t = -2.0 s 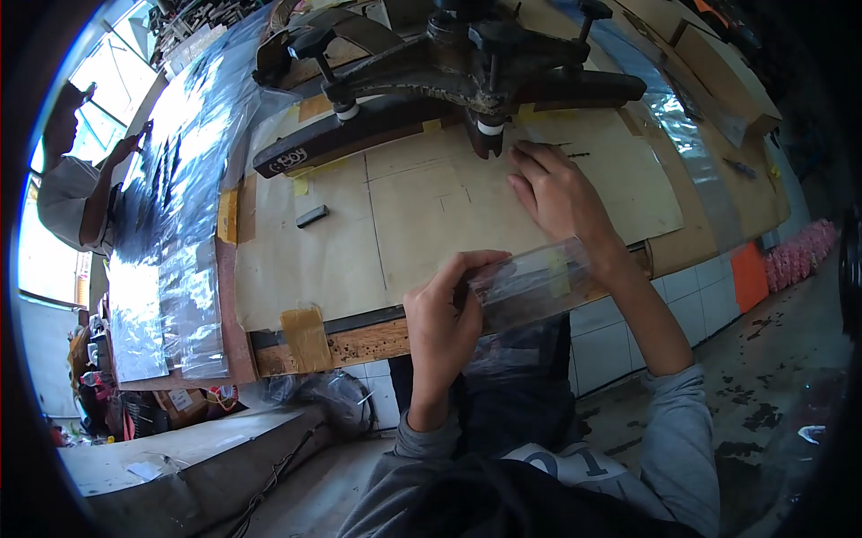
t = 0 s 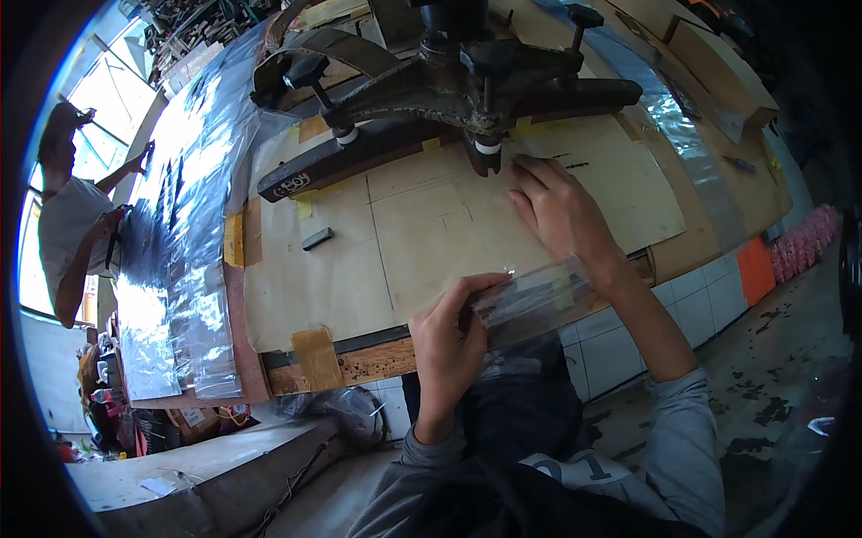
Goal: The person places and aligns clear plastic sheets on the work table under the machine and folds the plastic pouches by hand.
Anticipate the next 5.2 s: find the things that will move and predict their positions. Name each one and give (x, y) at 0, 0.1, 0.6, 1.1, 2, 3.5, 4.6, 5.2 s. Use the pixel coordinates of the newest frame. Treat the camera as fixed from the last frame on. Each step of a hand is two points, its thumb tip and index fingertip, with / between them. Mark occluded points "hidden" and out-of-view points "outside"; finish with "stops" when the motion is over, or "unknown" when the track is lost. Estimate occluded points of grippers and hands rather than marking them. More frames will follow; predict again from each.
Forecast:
stack of clear plastic pouches: (533, 303) (533, 302) (533, 302) (534, 303) (534, 303) (530, 408) (512, 426) (522, 394)
clear plastic sheet: (504, 204) (504, 204) (504, 204) (504, 204) (504, 204) (509, 232) hidden (496, 309)
left hand: (474, 310)/(495, 277) (472, 313)/(497, 274) (472, 313)/(495, 276) (471, 314)/(496, 276) (479, 304)/(496, 277) (501, 424)/(521, 396) (482, 392)/(499, 387) (497, 371)/(510, 362)

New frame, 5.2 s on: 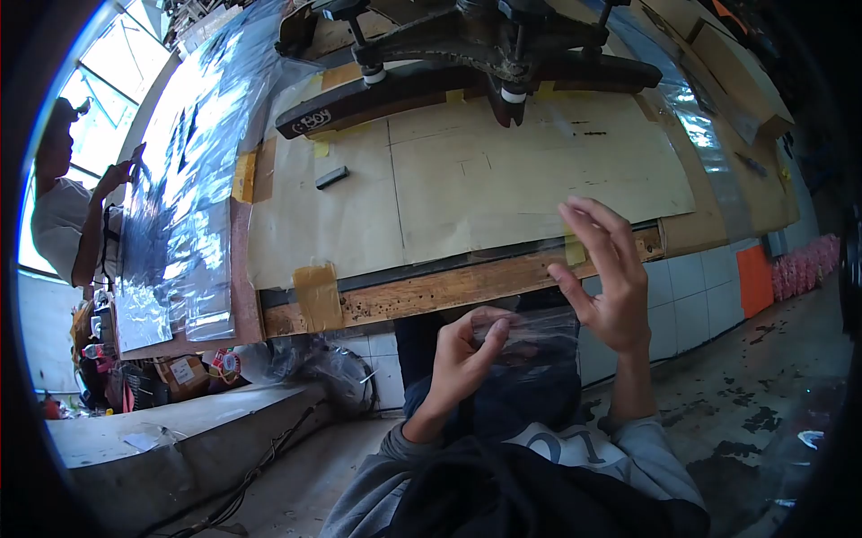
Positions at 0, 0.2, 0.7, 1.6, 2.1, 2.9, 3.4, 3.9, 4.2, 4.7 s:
stack of clear plastic pouches: (528, 350) (529, 343) (527, 341) (525, 339) (523, 347) (526, 358) (545, 337) (546, 290) (547, 291) (588, 330)
clear plastic sheet: (512, 249) (510, 248) (508, 251) (506, 250) (523, 321) (547, 303) (563, 289) (558, 241) (558, 233) (554, 195)
left hand: (505, 322)/(517, 316) (505, 319)/(518, 315) (507, 321)/(510, 318) (503, 318)/(515, 315) (501, 324)/(506, 318) (508, 331)/(513, 322) (521, 329)/(544, 328) (506, 290)/(553, 271) (508, 285)/(545, 261) (555, 357)/(575, 356)
right hand: (552, 268)/(565, 208) (544, 263)/(543, 205) (531, 257)/(513, 211) (527, 249)/(519, 225) (541, 304)/(548, 300) (554, 351)/(552, 337) (577, 261)/(594, 225) (558, 182)/(564, 174) (563, 174)/(566, 171) (568, 133)/(571, 130)

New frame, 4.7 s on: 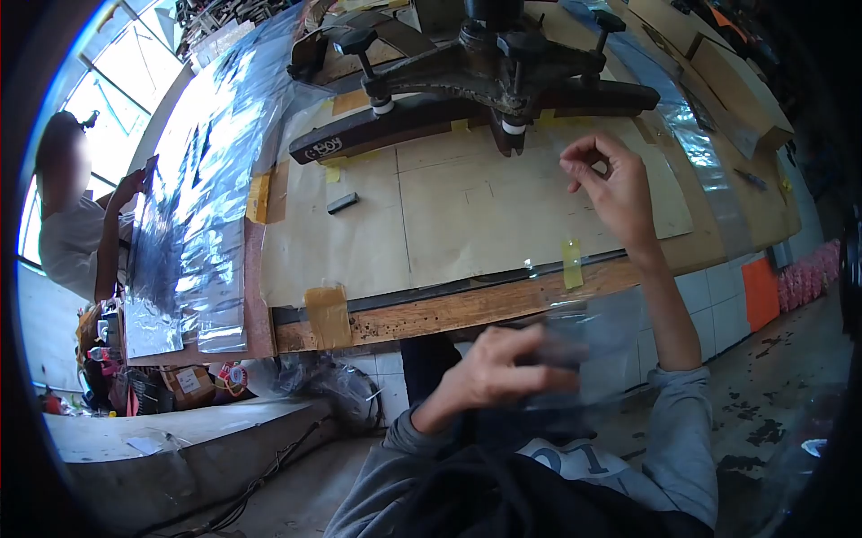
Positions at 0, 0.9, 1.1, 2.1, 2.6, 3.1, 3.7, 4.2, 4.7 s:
stack of clear plastic pouches: (582, 350) (588, 350) (582, 365) (541, 302) (536, 309) (536, 325) (540, 319) (540, 308) (538, 306)
clear plastic sheet: (552, 222) (539, 223) (537, 217) (528, 207) (522, 200) (522, 205) (519, 197) stops
left hand: (550, 375)/(569, 375) (570, 361)/(572, 352) (580, 419)/(582, 412) (502, 343)/(513, 333) (505, 330)/(511, 329) (512, 340)/(516, 335) stops
right hand: (566, 162)/(568, 158) (529, 283)/(507, 210) (514, 266)/(504, 190) (508, 252)/(511, 177) (502, 235)/(510, 162) (509, 232)/(516, 164) (506, 215)/(515, 151) (509, 213)/(524, 152) (508, 215)/(524, 154)

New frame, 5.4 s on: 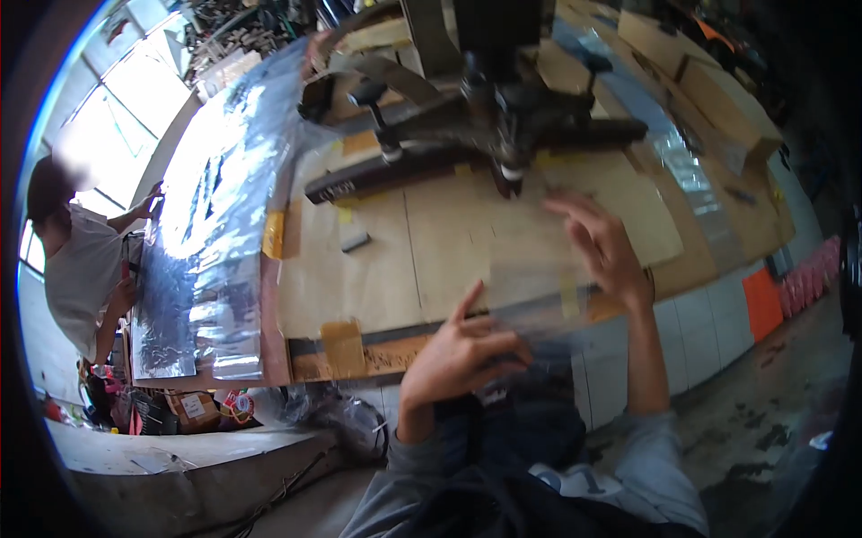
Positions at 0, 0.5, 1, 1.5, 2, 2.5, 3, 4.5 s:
stack of clear plastic pouches: (533, 320) (553, 349) (556, 347) (554, 345) (552, 344) (552, 344) (553, 344) (548, 349)
left hand: (521, 366)/(524, 358) (540, 386)/(543, 376) (539, 380)/(541, 372) (539, 379)/(539, 369) (539, 379)/(538, 368) (541, 374)/(547, 368) (540, 377)/(536, 367) (538, 379)/(539, 369)
right hand: (563, 228)/(550, 207) (539, 269)/(537, 229) (537, 273)/(538, 243) (537, 269)/(539, 244) stops

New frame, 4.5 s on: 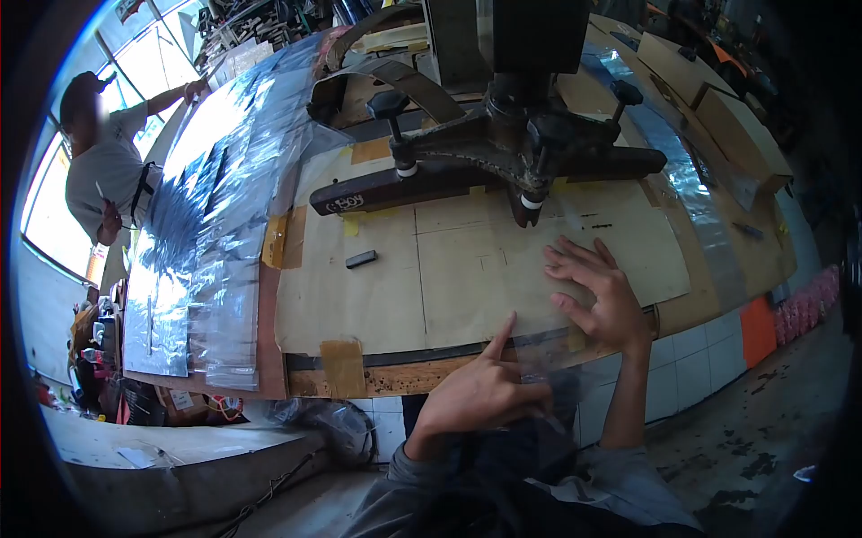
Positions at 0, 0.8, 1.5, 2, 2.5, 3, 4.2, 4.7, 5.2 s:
stack of clear plastic pouches: (552, 383) (550, 415) (546, 419) (549, 417) (548, 416) (548, 415) (549, 360) (552, 349) (557, 350)
left hand: (539, 411)/(542, 403) (527, 447)/(530, 443) (516, 460)/(525, 456) (518, 458)/(527, 450) (519, 456)/(528, 448) (520, 456)/(529, 448) (535, 388)/(538, 379) stops
right hand: (553, 300)/(551, 274) (561, 275)/(567, 243) (588, 239)/(587, 216) (581, 234)/(580, 209) (577, 228)/(572, 211) (579, 230)/(574, 213) (529, 245)/(534, 210) (530, 232)/(536, 215) (535, 234)/(538, 221)

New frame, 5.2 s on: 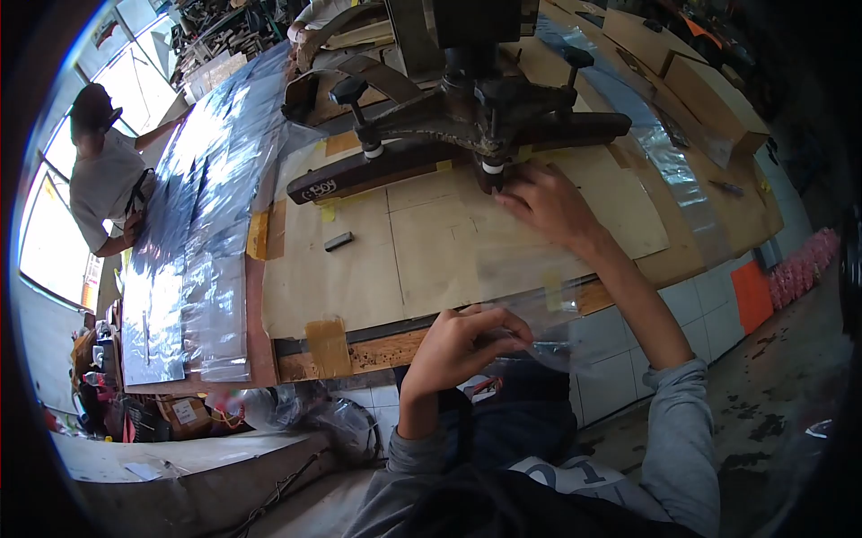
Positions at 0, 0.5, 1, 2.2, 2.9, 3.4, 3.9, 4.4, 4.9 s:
stack of clear plastic pouches: (532, 307) (532, 320) (530, 320) (531, 317) (536, 323) stops
right hand: (502, 200)/(505, 188) (502, 232)/(508, 195) (501, 230)/(507, 194) stops

